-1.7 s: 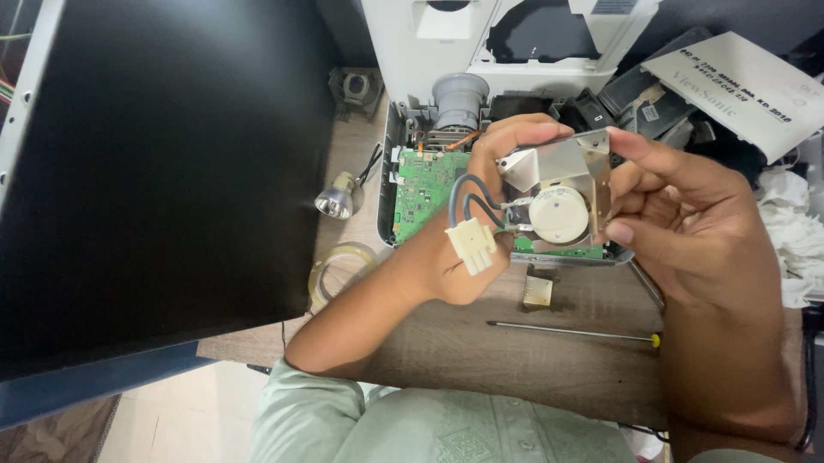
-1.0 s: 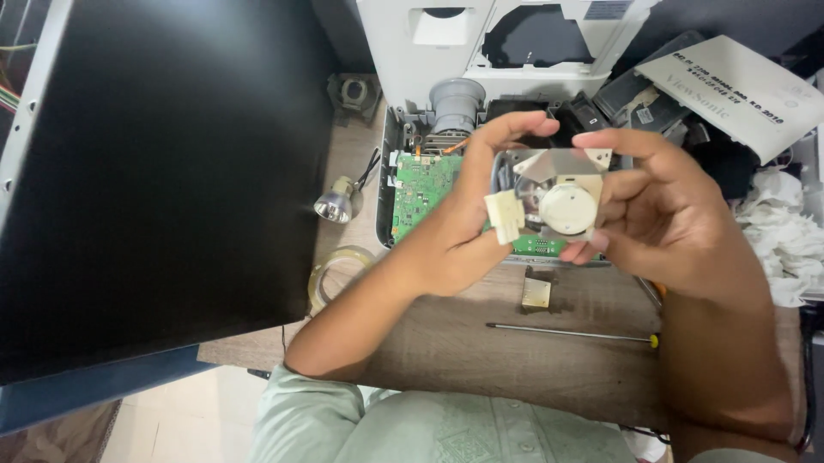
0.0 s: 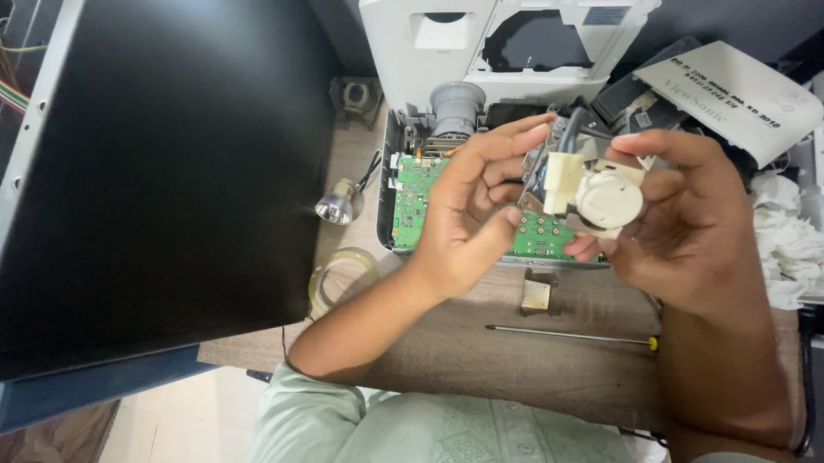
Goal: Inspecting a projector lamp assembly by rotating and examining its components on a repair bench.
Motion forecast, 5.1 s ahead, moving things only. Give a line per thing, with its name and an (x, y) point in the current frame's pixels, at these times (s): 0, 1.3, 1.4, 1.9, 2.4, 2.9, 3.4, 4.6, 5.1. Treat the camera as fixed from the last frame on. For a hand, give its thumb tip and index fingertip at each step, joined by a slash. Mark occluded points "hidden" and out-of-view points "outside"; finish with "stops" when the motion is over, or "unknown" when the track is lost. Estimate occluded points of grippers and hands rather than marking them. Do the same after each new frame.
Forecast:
projector lamp assembly with metal bracket and connector: (582, 180) (575, 193) (576, 193) (578, 195) (569, 200) (570, 198) (565, 177) (585, 179) (615, 229)
left hand: (520, 203)/(539, 140) (519, 205)/(544, 148) (513, 204)/(548, 143) (515, 206)/(550, 154) (516, 223)/(548, 157) (521, 231)/(538, 156) (521, 218)/(537, 142) (578, 254)/(562, 154) (582, 298)/(575, 218)
right hand: (591, 245)/(625, 149) (594, 248)/(629, 157) (590, 249)/(630, 159) (591, 255)/(634, 162) (584, 254)/(646, 151) (597, 239)/(636, 169) (588, 218)/(612, 151) (570, 221)/(617, 135) (625, 289)/(614, 173)

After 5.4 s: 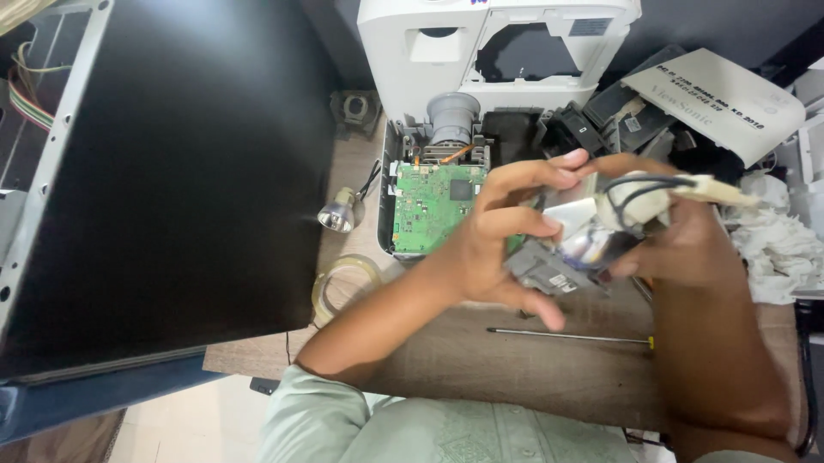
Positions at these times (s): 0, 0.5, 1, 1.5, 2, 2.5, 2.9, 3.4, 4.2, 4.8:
projector lamp assembly with metal bracket and connector: (586, 231) (560, 238) (532, 207) (525, 213) (527, 218) (523, 248) (527, 254) (536, 261) (558, 266) (555, 265)
left hand: (560, 325)/(549, 222) (561, 298)/(516, 228) (508, 239)/(527, 169) (466, 183)/(555, 183) (462, 188)/(563, 188) (483, 224)/(571, 233) (487, 231)/(585, 246) (514, 230)/(573, 260) (549, 219)/(593, 265) (549, 218)/(590, 276)
right hand: (614, 273)/(592, 174) (586, 273)/(563, 211) (662, 221)/(597, 178) (549, 262)/(563, 176) (543, 257)/(563, 184) (599, 256)/(592, 197) (586, 229)/(585, 223) (647, 245)/(576, 240) (618, 239)/(596, 243) (634, 221)/(596, 239)

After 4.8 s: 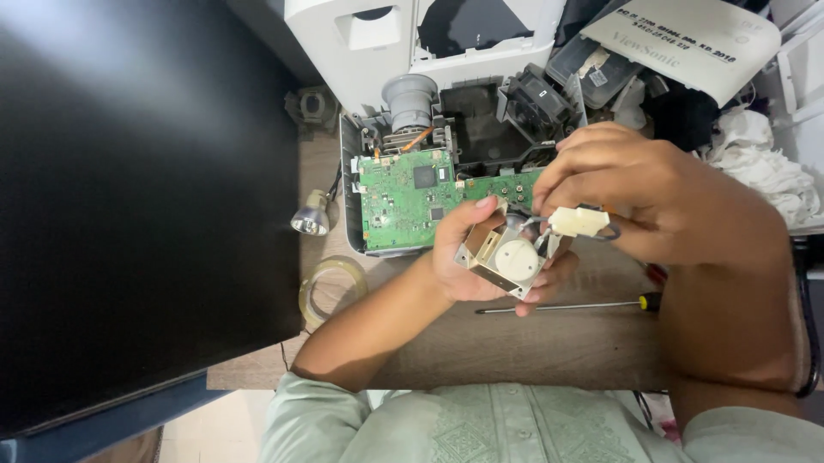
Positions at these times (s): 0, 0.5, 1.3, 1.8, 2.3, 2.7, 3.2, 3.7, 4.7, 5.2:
projector lamp assembly with metal bracket and connector: (509, 250) (507, 248) (493, 234) (489, 226) (485, 220) (445, 211) (442, 207) (449, 198) (453, 199) (457, 202)
left hand: (496, 202)/(545, 256) (495, 198)/(539, 243) (468, 195)/(536, 241) (459, 186)/(529, 209) (445, 187)/(516, 203) (393, 189)/(480, 195) (392, 186)/(478, 188) (401, 179)/(483, 181) (406, 169)/(492, 181) (411, 165)/(501, 186)
right hand: (583, 193)/(547, 217) (572, 195)/(550, 219) (556, 205)/(542, 192) (538, 274)/(536, 193) (525, 255)/(524, 186) (506, 249)/(502, 256) (509, 227)/(497, 238) (503, 230)/(509, 220) (513, 241)/(507, 226) (518, 257)/(511, 230)

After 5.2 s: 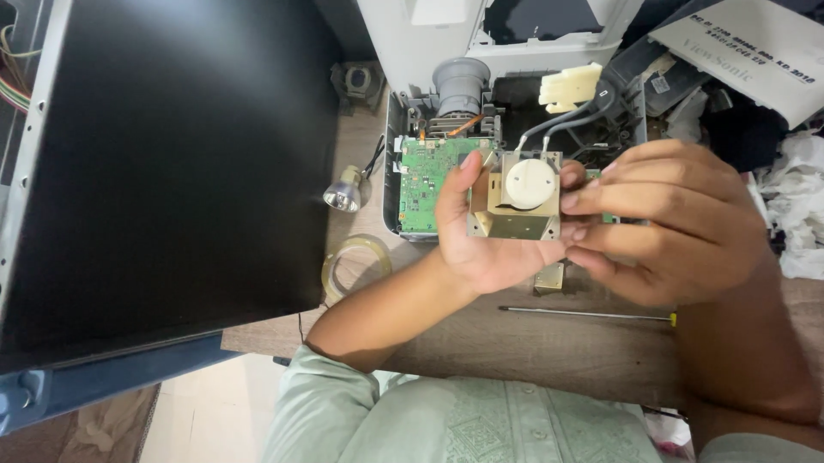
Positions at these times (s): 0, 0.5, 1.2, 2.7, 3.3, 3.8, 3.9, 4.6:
projector lamp assembly with metal bracket and connector: (516, 194) (522, 195) (484, 180) (479, 200) (476, 197) (479, 191) (481, 190) (536, 195)
left hand: (471, 151)/(565, 184) (482, 170)/(568, 163) (461, 197)/(484, 151) (455, 233)/(465, 153) (452, 226)/(457, 152) (457, 221)/(455, 153) (463, 215)/(464, 152) (496, 168)/(571, 177)
right hand: (578, 258)/(572, 230) (554, 253)/(567, 227) (529, 295)/(512, 232) (523, 241)/(519, 248) (517, 245)/(514, 249) (510, 242)/(522, 235) (512, 245)/(521, 236) (537, 244)/(617, 148)

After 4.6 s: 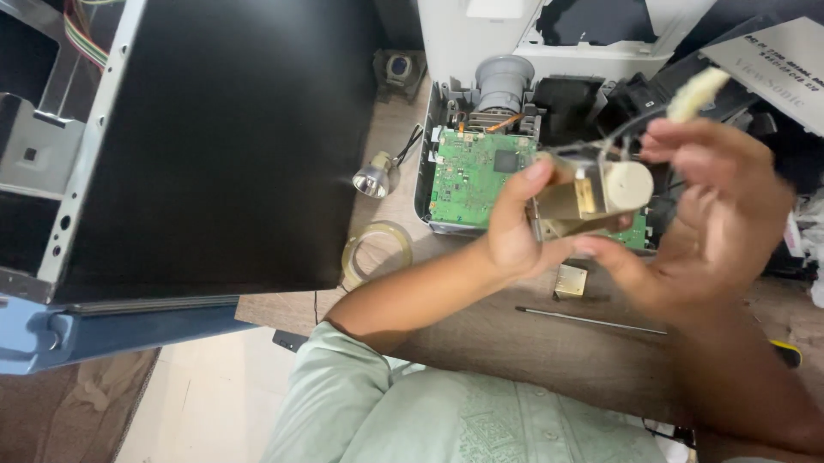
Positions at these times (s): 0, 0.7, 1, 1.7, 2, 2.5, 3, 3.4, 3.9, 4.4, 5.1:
projector lamp assembly with metal bracket and connector: (586, 193) (596, 210) (595, 209) (594, 198) (592, 195) (606, 194) (609, 186) (601, 173) (600, 167) (596, 166) (576, 152)
left hand: (546, 162)/(622, 179) (541, 161)/(632, 178) (547, 156)/(618, 175) (545, 148)/(613, 188) (544, 144)/(615, 176) (561, 151)/(621, 170) (574, 146)/(612, 155) (560, 124)/(618, 164) (560, 128)/(617, 163) (544, 133)/(609, 153) (524, 168)/(583, 142)
right hand: (579, 242)/(683, 151) (578, 255)/(584, 234) (576, 245)/(593, 225) (574, 228)/(585, 210) (572, 224)/(586, 202) (586, 227)/(628, 179) (588, 220)/(633, 154) (586, 207)/(603, 195) (605, 199)/(606, 198) (591, 195)/(591, 199) (594, 217)/(602, 200)

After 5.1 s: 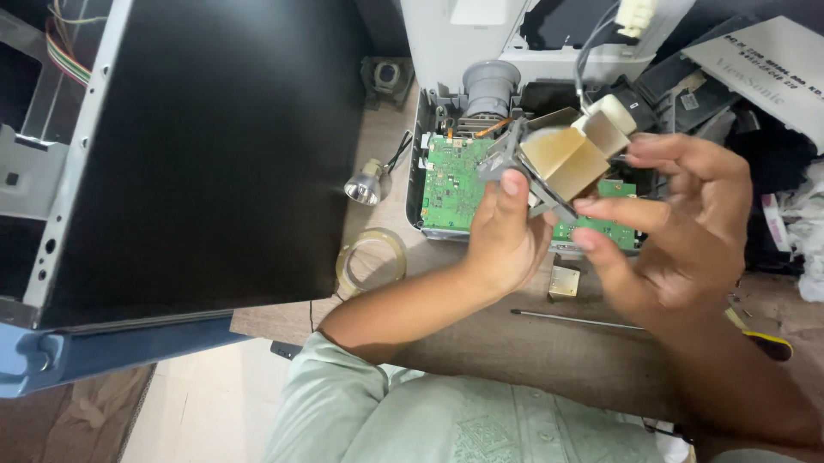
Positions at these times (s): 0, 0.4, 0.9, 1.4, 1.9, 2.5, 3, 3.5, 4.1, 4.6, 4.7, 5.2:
projector lamp assembly with metal bracket and connector: (561, 157) (578, 160) (617, 190) (625, 196) (635, 185) (635, 192) (636, 191) (629, 191) (617, 182) (623, 189) (623, 188) (618, 184)
left hand: (511, 174)/(569, 146) (523, 189)/(583, 149) (570, 266)/(601, 127) (581, 259)/(586, 140) (584, 249)/(595, 129) (608, 245)/(610, 120) (614, 248)/(612, 117) (592, 242)/(596, 125) (576, 228)/(583, 113) (582, 236)/(593, 118) stops
right hand: (581, 221)/(588, 204) (590, 214)/(610, 212) (616, 247)/(679, 236) (627, 263)/(733, 207) (644, 251)/(738, 201) (646, 257)/(737, 209) (649, 251)/(745, 205) (630, 264)/(730, 199) (674, 229)/(700, 153) (666, 227)/(697, 156) (664, 229)/(695, 155) (661, 222)/(688, 149)

